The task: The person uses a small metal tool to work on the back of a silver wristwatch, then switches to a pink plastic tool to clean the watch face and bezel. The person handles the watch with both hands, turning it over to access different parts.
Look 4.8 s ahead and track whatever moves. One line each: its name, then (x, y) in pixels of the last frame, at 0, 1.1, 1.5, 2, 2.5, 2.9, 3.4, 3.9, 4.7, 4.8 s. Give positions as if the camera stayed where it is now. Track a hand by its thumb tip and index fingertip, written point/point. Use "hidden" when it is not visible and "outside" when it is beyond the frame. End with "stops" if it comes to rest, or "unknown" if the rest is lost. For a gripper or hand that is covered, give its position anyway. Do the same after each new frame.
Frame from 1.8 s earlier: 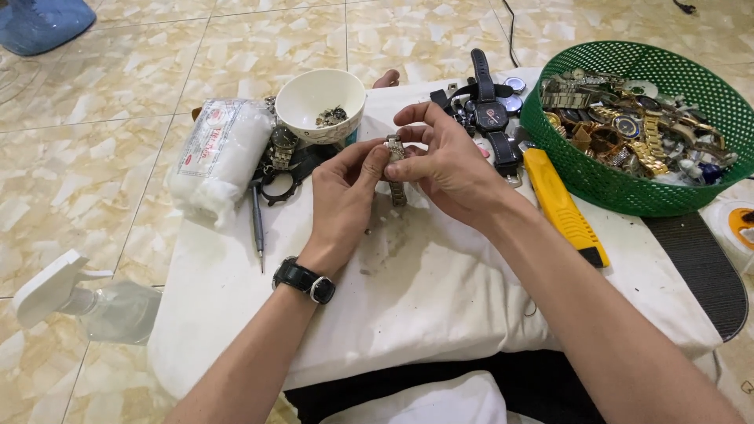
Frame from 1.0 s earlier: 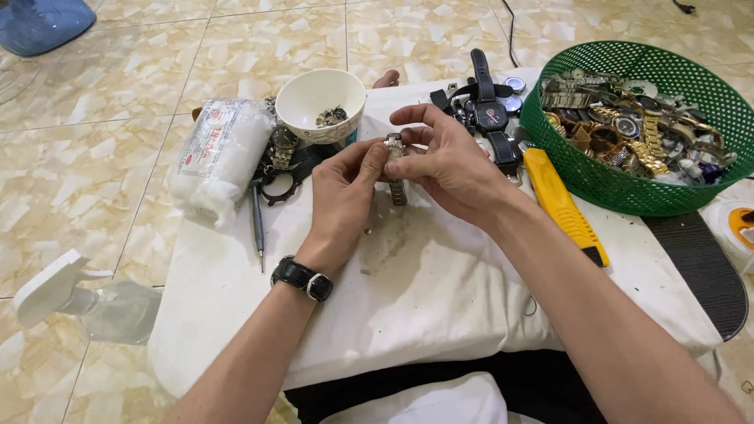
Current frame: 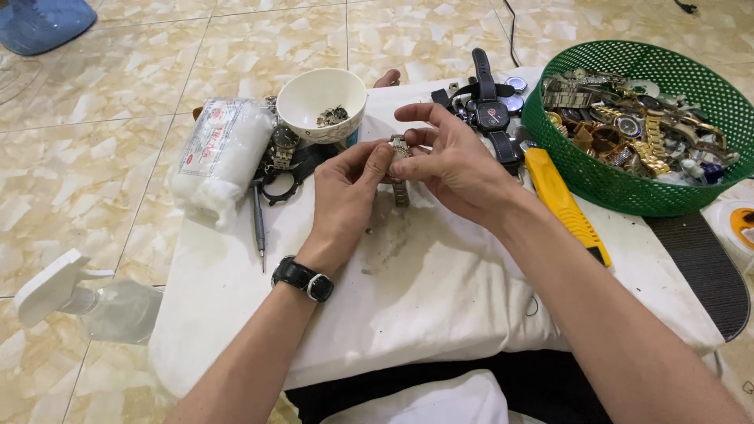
left hand: (388, 146)/(394, 140) (371, 141)/(380, 142) (371, 142)/(380, 143) (372, 143)/(380, 143) (371, 143)/(381, 142) (369, 144)/(378, 142) (375, 138)/(384, 145) (394, 156)/(385, 148) (400, 159)/(389, 134) (400, 156)/(389, 133)
right hand: (385, 171)/(396, 112) (405, 149)/(414, 134) (405, 149)/(413, 139) (406, 149)/(415, 138) (406, 150)/(417, 136) (405, 153)/(422, 133) (408, 148)/(425, 138) (404, 150)/(423, 141) (413, 142)/(427, 132) (412, 143)/(427, 134)

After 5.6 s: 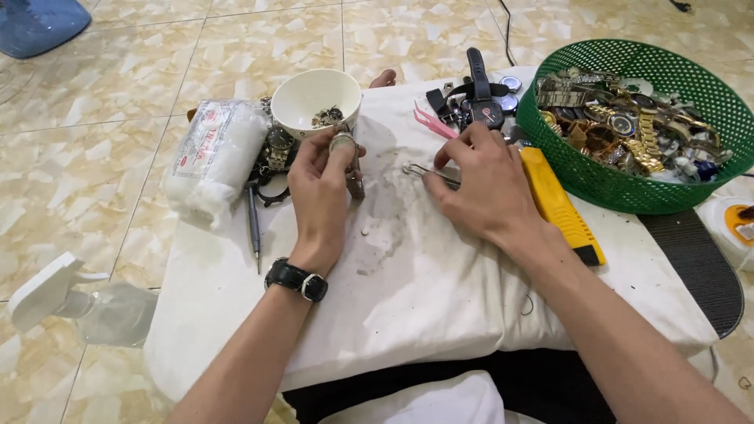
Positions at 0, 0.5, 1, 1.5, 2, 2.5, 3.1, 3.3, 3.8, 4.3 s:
silver wristwatch: (346, 151) (365, 167) (364, 164) (364, 164) (366, 161) (383, 155) (388, 160) stops
curved metal tweezers: (434, 175) (426, 160) (421, 164) (418, 163) (417, 163) (424, 159) (416, 171) stops
left hand: (348, 149)/(342, 131) (399, 171)/(393, 146) (395, 157)/(392, 151) (395, 156)/(395, 149) (399, 162)/(399, 152) (398, 179)/(389, 129) (403, 182)/(391, 136) (407, 184)/(393, 138) stops
right hand: (433, 178)/(440, 170) (433, 163)/(430, 159) (430, 172)/(425, 167) (424, 170)/(421, 162) (426, 173)/(420, 164) (428, 168)/(428, 160) (415, 167)/(415, 171) (410, 164)/(413, 167) (415, 168)/(418, 173) (410, 168)/(418, 176)

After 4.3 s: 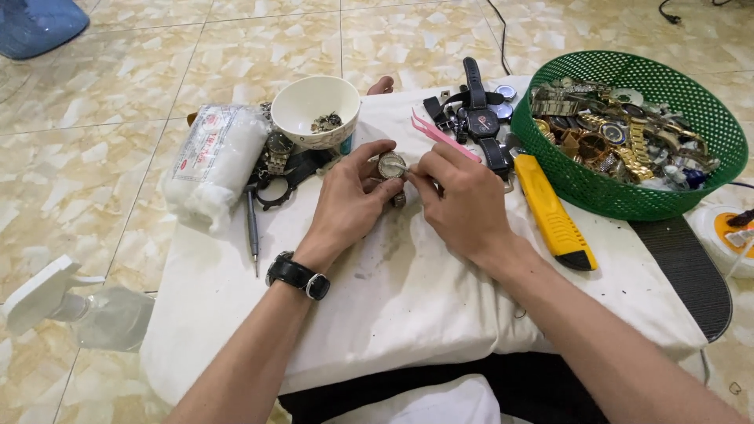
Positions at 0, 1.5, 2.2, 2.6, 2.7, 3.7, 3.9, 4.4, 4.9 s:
left hand: (403, 188)/(397, 144) (399, 182)/(390, 144) (402, 179)/(393, 156) (408, 181)/(393, 157) (408, 182)/(393, 158) (404, 183)/(395, 151) stops

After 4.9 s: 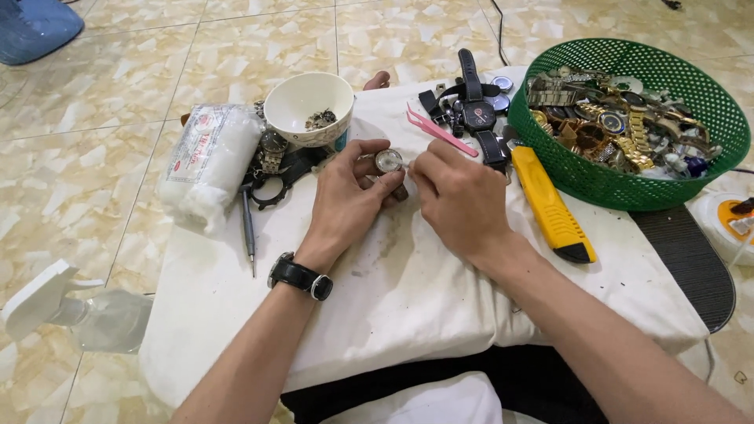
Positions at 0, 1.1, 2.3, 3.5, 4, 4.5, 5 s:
curved metal tweezers: (406, 170) (406, 169) (408, 167) (407, 169) (406, 169) (410, 160) (420, 147)
left hand: (402, 180)/(391, 147) (398, 180)/(390, 150) (400, 181)/(392, 149) (400, 178)/(390, 146) (399, 179)/(391, 146) (398, 173)/(390, 142) (390, 156)/(379, 139)
right hand: (413, 165)/(417, 175) (413, 168)/(417, 181) (413, 164)/(413, 179) (409, 166)/(414, 181) (409, 169)/(412, 181) (409, 164)/(416, 172) (421, 155)/(423, 154)

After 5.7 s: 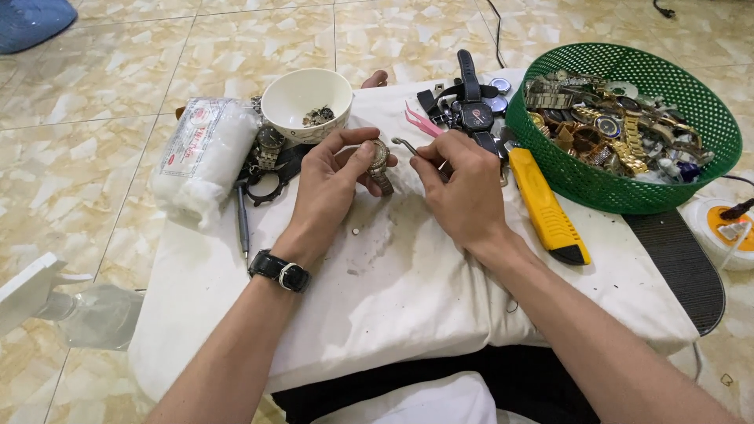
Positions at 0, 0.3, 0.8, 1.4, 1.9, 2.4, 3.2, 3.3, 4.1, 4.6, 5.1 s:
silver wristwatch: (376, 155) (376, 156) (378, 155) (377, 152) (367, 148) (350, 144) (372, 145) (369, 142) (358, 144) (380, 140) (378, 137)
curved metal tweezers: (412, 150) (413, 149) (413, 149) (410, 147) (401, 161) (403, 158) (405, 175) stops
pink plastic tweezers: (426, 125) (426, 125) (426, 125) (426, 125) (426, 125) (426, 125) (426, 125) (426, 125) (425, 137) (422, 131) (408, 139)
left hand: (371, 143)/(379, 132) (368, 144)/(380, 132) (363, 144)/(380, 125) (361, 135)/(380, 127) (395, 164)/(370, 122) (371, 150)/(347, 115) (391, 158)/(370, 120) (387, 154)/(366, 118) (373, 159)/(359, 120) (388, 153)/(375, 124) (383, 152)/(375, 118)
right hand: (416, 160)/(418, 157) (416, 160)/(418, 158) (417, 159)/(417, 155) (413, 157)/(415, 153) (407, 168)/(405, 164) (417, 166)/(415, 169) (421, 151)/(423, 154) (434, 147)/(433, 133) (435, 151)/(434, 145) (427, 136)/(419, 132) (409, 148)/(410, 145)

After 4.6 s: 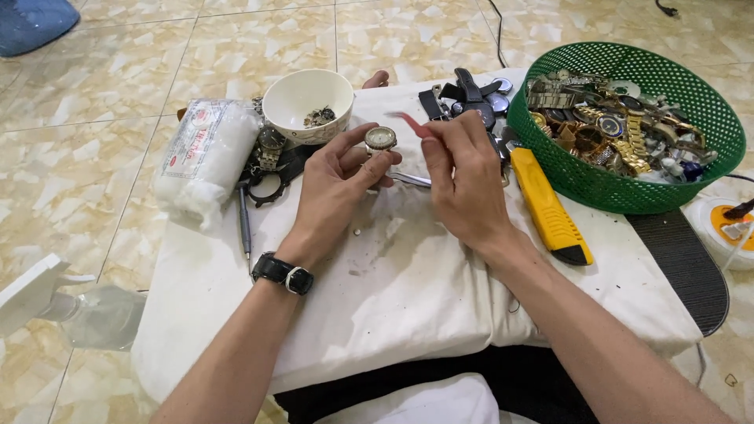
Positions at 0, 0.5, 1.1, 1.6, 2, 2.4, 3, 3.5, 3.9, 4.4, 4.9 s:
pink plastic tweezers: (421, 131) (408, 140) stops
right hand: (427, 135)/(419, 131) (409, 148)/(410, 145) (413, 143)/(411, 152) stops

